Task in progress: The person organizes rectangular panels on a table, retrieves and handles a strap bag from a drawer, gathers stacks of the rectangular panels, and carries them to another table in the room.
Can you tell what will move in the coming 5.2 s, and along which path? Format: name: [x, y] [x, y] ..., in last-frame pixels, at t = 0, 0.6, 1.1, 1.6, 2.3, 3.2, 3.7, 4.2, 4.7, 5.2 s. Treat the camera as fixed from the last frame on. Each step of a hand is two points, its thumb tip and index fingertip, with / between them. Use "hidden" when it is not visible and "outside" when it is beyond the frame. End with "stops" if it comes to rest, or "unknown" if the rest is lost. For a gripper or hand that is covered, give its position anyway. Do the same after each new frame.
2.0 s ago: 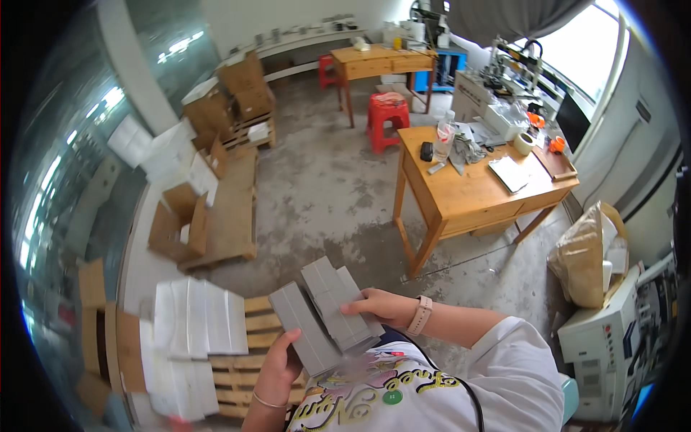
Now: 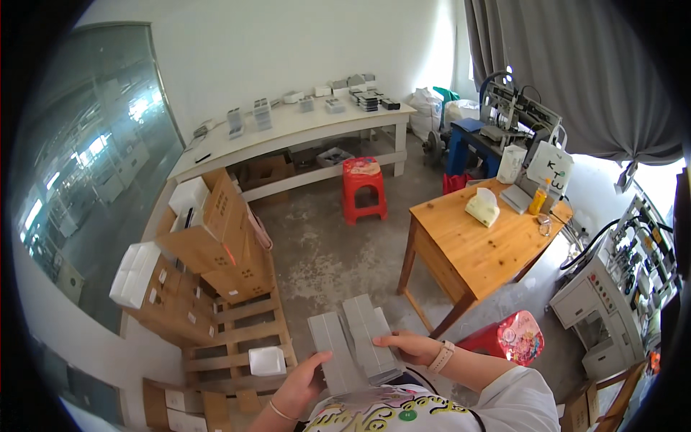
double stack of gray panels: [353, 345] [340, 204] [363, 156] [404, 146] [429, 136] [401, 127] [397, 124] [404, 123] [407, 109] [410, 101]
left hand: [330, 354]/[337, 349] [325, 205]/[333, 211] [348, 156]/[353, 161] [395, 135]/[401, 146] [422, 127]/[424, 140] [393, 123]/[393, 130] [390, 121]/[391, 127] [397, 120]/[398, 127] [401, 107]/[400, 113] [404, 99]/[405, 104]
right hand: [377, 343]/[371, 347] [357, 197]/[354, 211] [372, 152]/[369, 164] [408, 146]/[407, 159] [435, 137]/[436, 142] [409, 123]/[408, 131] [406, 120]/[404, 129] [412, 119]/[410, 126] [413, 103]/[413, 112] [415, 96]/[415, 105]

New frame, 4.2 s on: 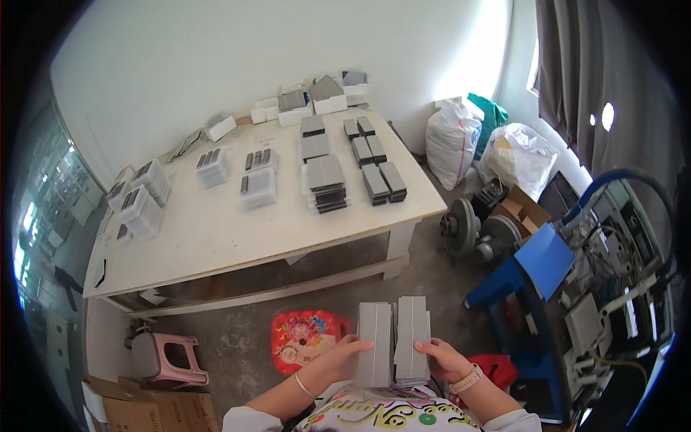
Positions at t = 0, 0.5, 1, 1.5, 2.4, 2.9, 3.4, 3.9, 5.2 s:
double stack of gray panels: [393, 342] [417, 260] [433, 195] [435, 156] [399, 127] [385, 124] [383, 126] [381, 125] [375, 133]
left hand: [370, 343]/[375, 339] [399, 264]/[397, 263] [419, 195]/[417, 201] [432, 159]/[425, 168] [401, 125]/[395, 137] [387, 120]/[382, 134] [386, 122]/[383, 136] [384, 123]/[383, 135] [385, 136]/[386, 138]
right hand: [418, 343]/[409, 344] [441, 250]/[434, 260] [451, 184]/[443, 202] [445, 143]/[439, 159] [400, 115]/[396, 128] [387, 114]/[383, 124] [382, 117]/[378, 127] [381, 116]/[379, 127] [380, 125]/[381, 129]

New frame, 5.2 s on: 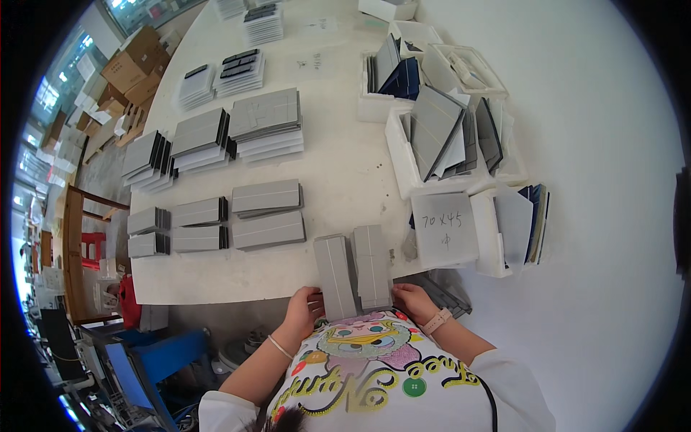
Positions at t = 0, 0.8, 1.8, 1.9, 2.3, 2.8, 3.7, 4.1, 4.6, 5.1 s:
double stack of gray panels: [353, 271] [353, 246] [353, 243] [352, 240] [350, 214] [352, 199] [354, 190] stops
left hand: [310, 287]/[322, 289] [313, 289]/[310, 285] [325, 294]/[317, 293] [326, 291]/[317, 291] [321, 266]/[315, 265] [325, 252]/[320, 252] [328, 262]/[324, 249] [294, 293]/[295, 288] [256, 272]/[255, 261] [254, 261]/[254, 254]
right hand: [394, 288]/[388, 288] [395, 287]/[395, 281] [395, 285]/[396, 281] [395, 282]/[395, 277] [389, 264]/[390, 260] [391, 248]/[390, 243] [397, 232]/[396, 229] [360, 268]/[358, 258] [318, 271]/[313, 258] [302, 261]/[301, 255]

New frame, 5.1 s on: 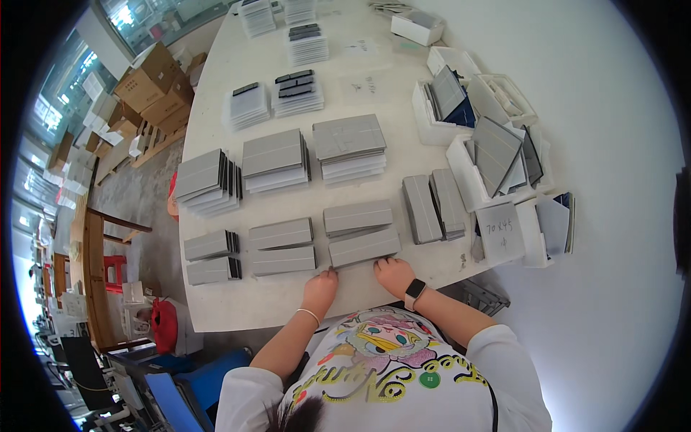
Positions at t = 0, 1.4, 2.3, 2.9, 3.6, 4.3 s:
double stack of gray panels: [362, 232] [369, 212] stops
double stack of gray panels: [283, 246] [283, 246] [283, 248] [286, 236] [290, 222] [283, 225]
left hand: [332, 278]/[330, 271] [338, 264]/[337, 257] [268, 286]/[266, 280] [271, 277]/[271, 273] [276, 263]/[274, 260] [216, 303]/[209, 295]
right hand: [382, 272]/[381, 267] [387, 250]/[387, 246] [310, 288]/[308, 282] [312, 278]/[309, 271] [317, 263]/[314, 256] [259, 295]/[255, 291]

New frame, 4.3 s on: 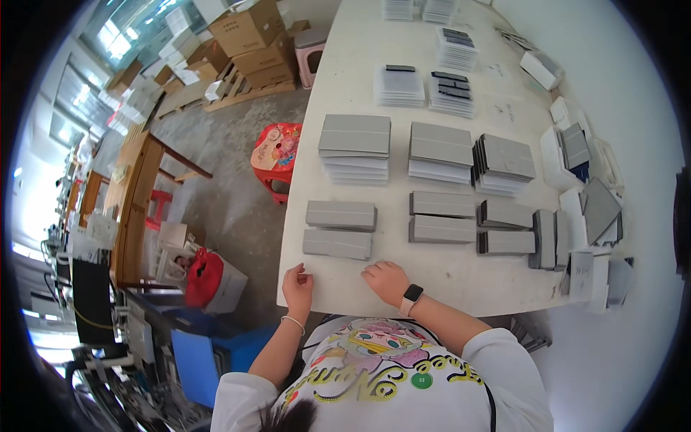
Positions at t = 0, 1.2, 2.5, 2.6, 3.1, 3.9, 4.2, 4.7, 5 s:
double stack of gray panels: [339, 229] [349, 221] [360, 210] [360, 210] [360, 210] [360, 210] [360, 210] [360, 210] hidden
left hand: [309, 276]/[304, 266] [318, 255]/[312, 230] [297, 248]/[293, 234] [292, 250]/[288, 237] [208, 276]/[196, 267] [210, 236]/[198, 223] [231, 257]/[236, 250] [189, 209]/[194, 206] [194, 183]/[196, 182]
right hand: [373, 280]/[368, 275] [361, 269]/[360, 259] [287, 277]/[288, 265] [283, 279]/[284, 268] [173, 300]/[173, 293] [285, 235]/[281, 231] [255, 230]/[250, 219] [305, 255]/[309, 260] [319, 176]/[323, 175]

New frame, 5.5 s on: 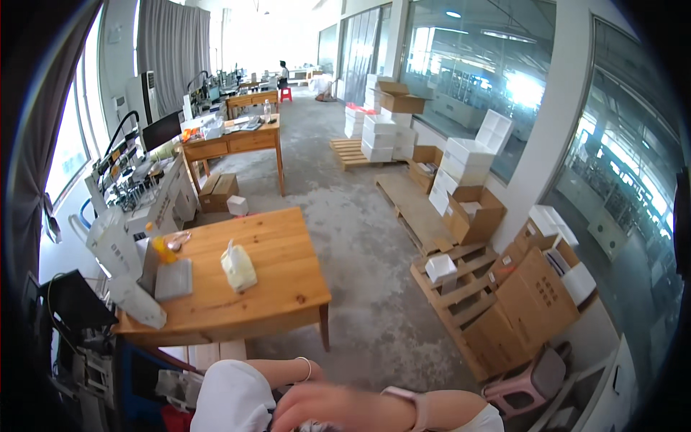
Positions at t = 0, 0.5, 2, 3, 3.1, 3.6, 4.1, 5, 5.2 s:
left hand: [317, 394]/[305, 396] [365, 302]/[362, 313] [320, 135]/[320, 136] [290, 129]/[289, 131] [288, 127]/[287, 130] [276, 121]/[275, 124] [268, 116]/[268, 118] [233, 98]/[233, 99] [227, 99]/[226, 100]
right hand: outside [409, 228]/[391, 222] [331, 90]/[329, 93] [307, 109]/[305, 111] [308, 111]/[307, 112] [316, 120]/[316, 122] [280, 107]/[279, 109] [244, 87]/[241, 90] [237, 91]/[236, 94]

